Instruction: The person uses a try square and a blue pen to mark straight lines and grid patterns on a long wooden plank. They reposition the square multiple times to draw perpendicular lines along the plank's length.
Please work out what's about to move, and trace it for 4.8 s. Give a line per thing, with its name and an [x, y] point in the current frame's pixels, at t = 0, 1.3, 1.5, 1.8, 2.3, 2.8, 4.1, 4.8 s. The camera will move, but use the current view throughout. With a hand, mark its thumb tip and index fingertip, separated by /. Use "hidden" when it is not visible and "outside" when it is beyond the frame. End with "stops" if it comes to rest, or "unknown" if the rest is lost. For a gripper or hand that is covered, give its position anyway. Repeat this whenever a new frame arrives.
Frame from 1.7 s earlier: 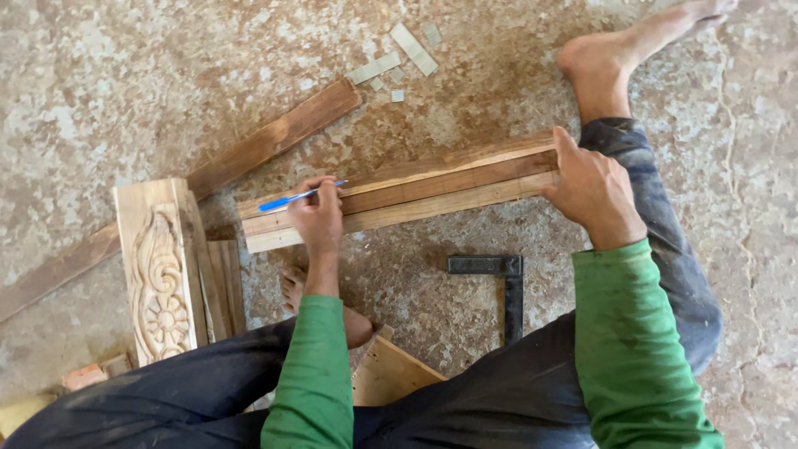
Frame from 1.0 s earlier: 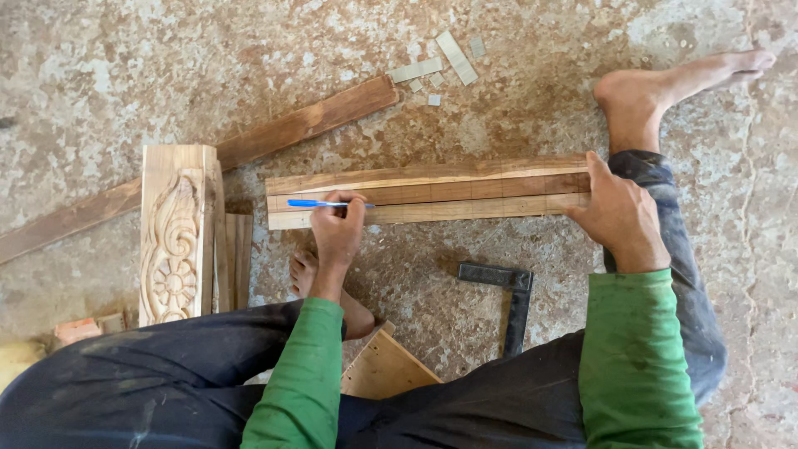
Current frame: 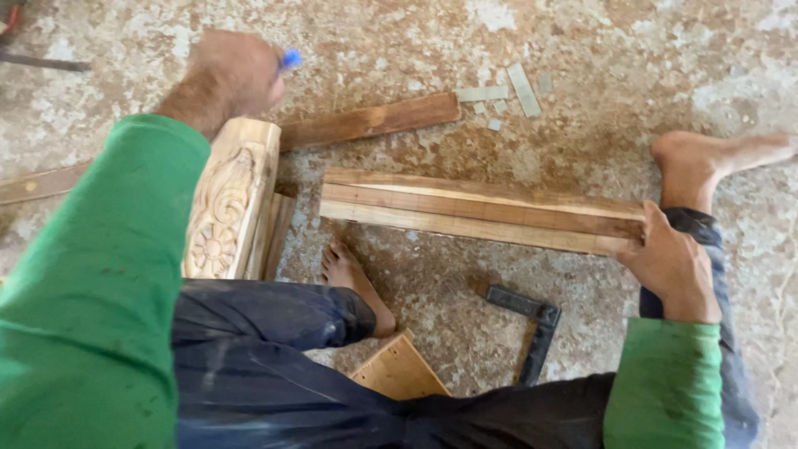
blue pen: [288, 60] [320, 177] [318, 183] [326, 205] [318, 198] [271, 206] [381, 265] [332, 259]
light carved wooden plank: [476, 232] [476, 232] [476, 232] [476, 232] [476, 232] [476, 232] [460, 246] [414, 259]
left hand: [284, 74]/[257, 82] [347, 166]/[351, 164] [347, 175]/[350, 177] [354, 204]/[357, 206] [345, 187]/[351, 189] [287, 171]/[300, 163] [408, 274]/[411, 235] [354, 269]/[355, 243]
right hand: [618, 252]/[653, 198] [610, 249]/[637, 195] [611, 250]/[639, 195] [612, 250]/[639, 194] [610, 249]/[636, 195] [600, 253]/[646, 192] [588, 281]/[670, 243] [636, 241]/[638, 235]

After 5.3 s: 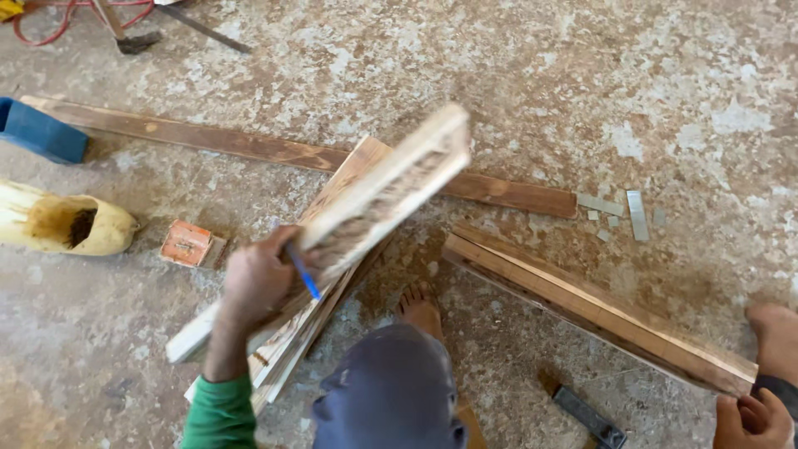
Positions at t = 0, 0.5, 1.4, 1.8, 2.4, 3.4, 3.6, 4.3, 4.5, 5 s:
blue pen: [301, 268] [264, 273] [576, 286] [584, 272] [317, 232] [336, 304] hidden hidden hidden hidden
light carved wooden plank: [334, 231] [276, 234] [307, 227] [307, 227] [307, 227] hidden hidden hidden hidden hidden
two-tone carved wooden plank: [601, 297] [601, 297] [592, 285] [604, 272] [334, 204] [308, 241] stops
left hand: [303, 252]/[295, 243] [289, 252]/[266, 232] [613, 300]/[593, 268] [620, 289]/[599, 255] [340, 218]/[308, 205] [356, 272]/[349, 255] [660, 257]/[660, 233] outside outside outside
right hand: [724, 369]/[773, 368] [686, 369]/[729, 354] [628, 377]/[673, 343] [631, 369]/[670, 340] [628, 367]/[664, 339] [654, 381]/[693, 354] outside outside outside outside

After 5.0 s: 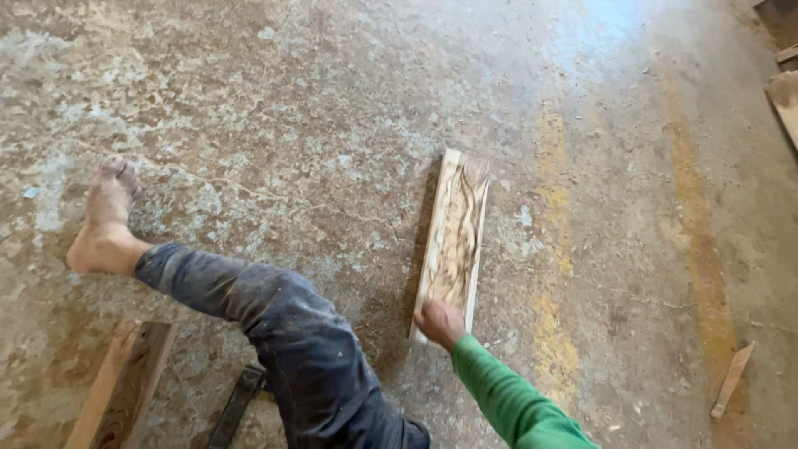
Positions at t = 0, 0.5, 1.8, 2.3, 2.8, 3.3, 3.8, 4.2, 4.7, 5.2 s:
pale carved plank with dark grain streak: [453, 247] [422, 313] hidden outside outside outside outside outside outside outside
left hand: [174, 202]/[167, 190] [185, 242]/[178, 223] outside outside outside outside outside outside outside outside
right hand: [415, 309]/[428, 322] [390, 303]/[442, 273] outside outside outside outside outside outside outside outside

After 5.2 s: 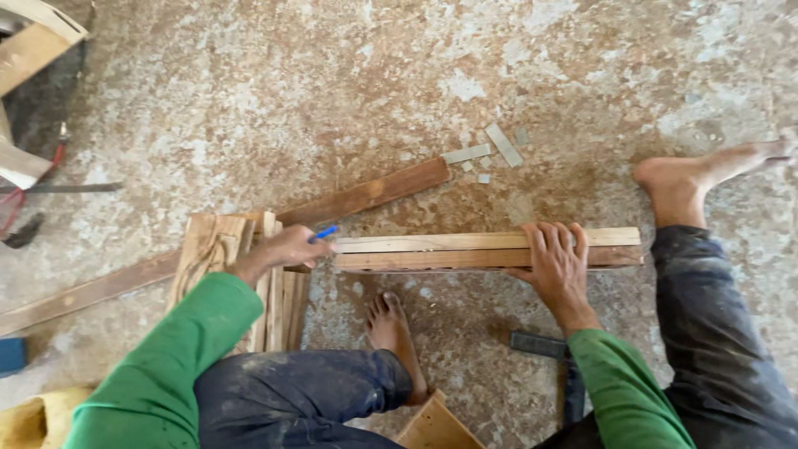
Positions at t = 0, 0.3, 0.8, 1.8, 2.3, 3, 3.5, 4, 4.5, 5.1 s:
blue pen: [320, 236] [332, 240] [337, 238] [462, 217] [534, 180] [650, 373] [599, 264] [453, 217] [410, 242] [413, 242]
pale carved plank with dark grain streak: [486, 241] [484, 241] [480, 240] [467, 225] [510, 166] outside [551, 186] [491, 194] [474, 234] [471, 243]
left hand: [347, 248]/[326, 257] [352, 263]/[339, 264] [358, 256]/[339, 258] [462, 239]/[453, 220] [525, 173]/[503, 167] [682, 346]/[720, 329] [574, 207]/[626, 186] [446, 202]/[434, 194] [410, 239]/[430, 219] [420, 255]/[432, 240]
right hand: [500, 270]/[524, 217] [496, 272]/[526, 221] [493, 273]/[526, 215] [488, 274]/[525, 205] [570, 219]/[578, 193] [706, 263]/[698, 248] [559, 212]/[567, 178] [518, 249]/[550, 188] [504, 277]/[528, 206] [500, 271]/[523, 218]

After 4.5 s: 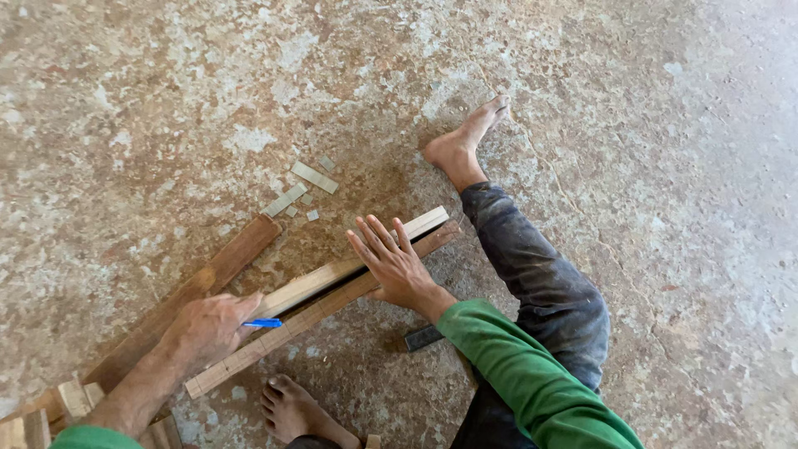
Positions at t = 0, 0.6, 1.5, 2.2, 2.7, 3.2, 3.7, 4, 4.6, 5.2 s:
blue pen: [257, 323] [263, 320] [173, 351] [180, 348] [185, 344] [173, 350] [177, 349] [179, 349] [183, 347] [186, 344]
pale carved plank with dark grain streak: [318, 279] [320, 289] [336, 282] [332, 284] [333, 283] [334, 282] [331, 283] [326, 286] [317, 291] [314, 293]
left hand: [256, 321]/[267, 288] [276, 329]/[282, 306] [202, 339]/[197, 361] [202, 341]/[198, 359] [204, 340]/[201, 358] [202, 342]/[185, 361] [197, 344]/[179, 375] [196, 341]/[183, 373] [211, 335]/[202, 375] [211, 339]/[205, 369]
right hand: [367, 302]/[350, 231] [360, 300]/[352, 244] [357, 301]/[352, 249] [351, 310]/[352, 247] [350, 308]/[354, 247] [348, 309]/[353, 245] [347, 308]/[350, 248] [348, 308]/[351, 247] [358, 300]/[353, 247] [355, 303]/[353, 244]

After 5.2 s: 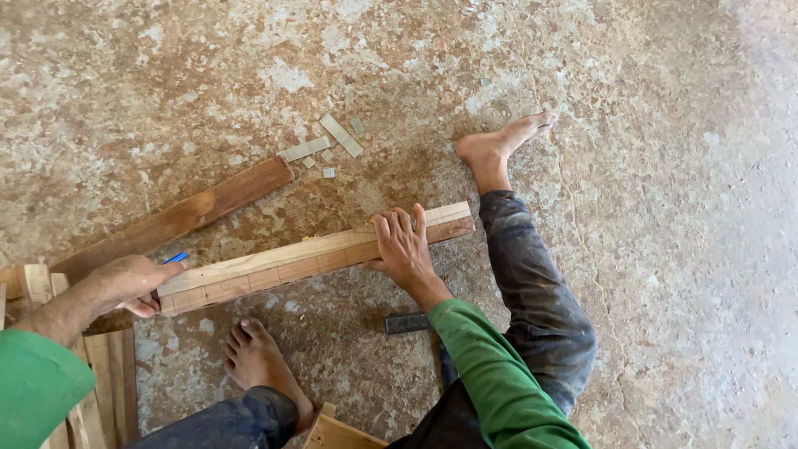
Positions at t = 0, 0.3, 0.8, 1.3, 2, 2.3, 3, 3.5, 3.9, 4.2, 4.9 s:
left hand: [199, 262]/[184, 290] [198, 264]/[178, 289] [215, 279]/[195, 277] [191, 324]/[189, 274] [188, 327]/[175, 280] [187, 326]/[178, 281] [192, 325]/[173, 274] [186, 323]/[166, 284] [189, 325]/[161, 289] stops
right hand: [354, 269]/[371, 210] [354, 268]/[371, 210] [354, 272]/[372, 210] [345, 268]/[363, 199] [462, 217]/[470, 198] [460, 215]/[464, 198] [437, 223]/[450, 195] [429, 249]/[453, 197] stops

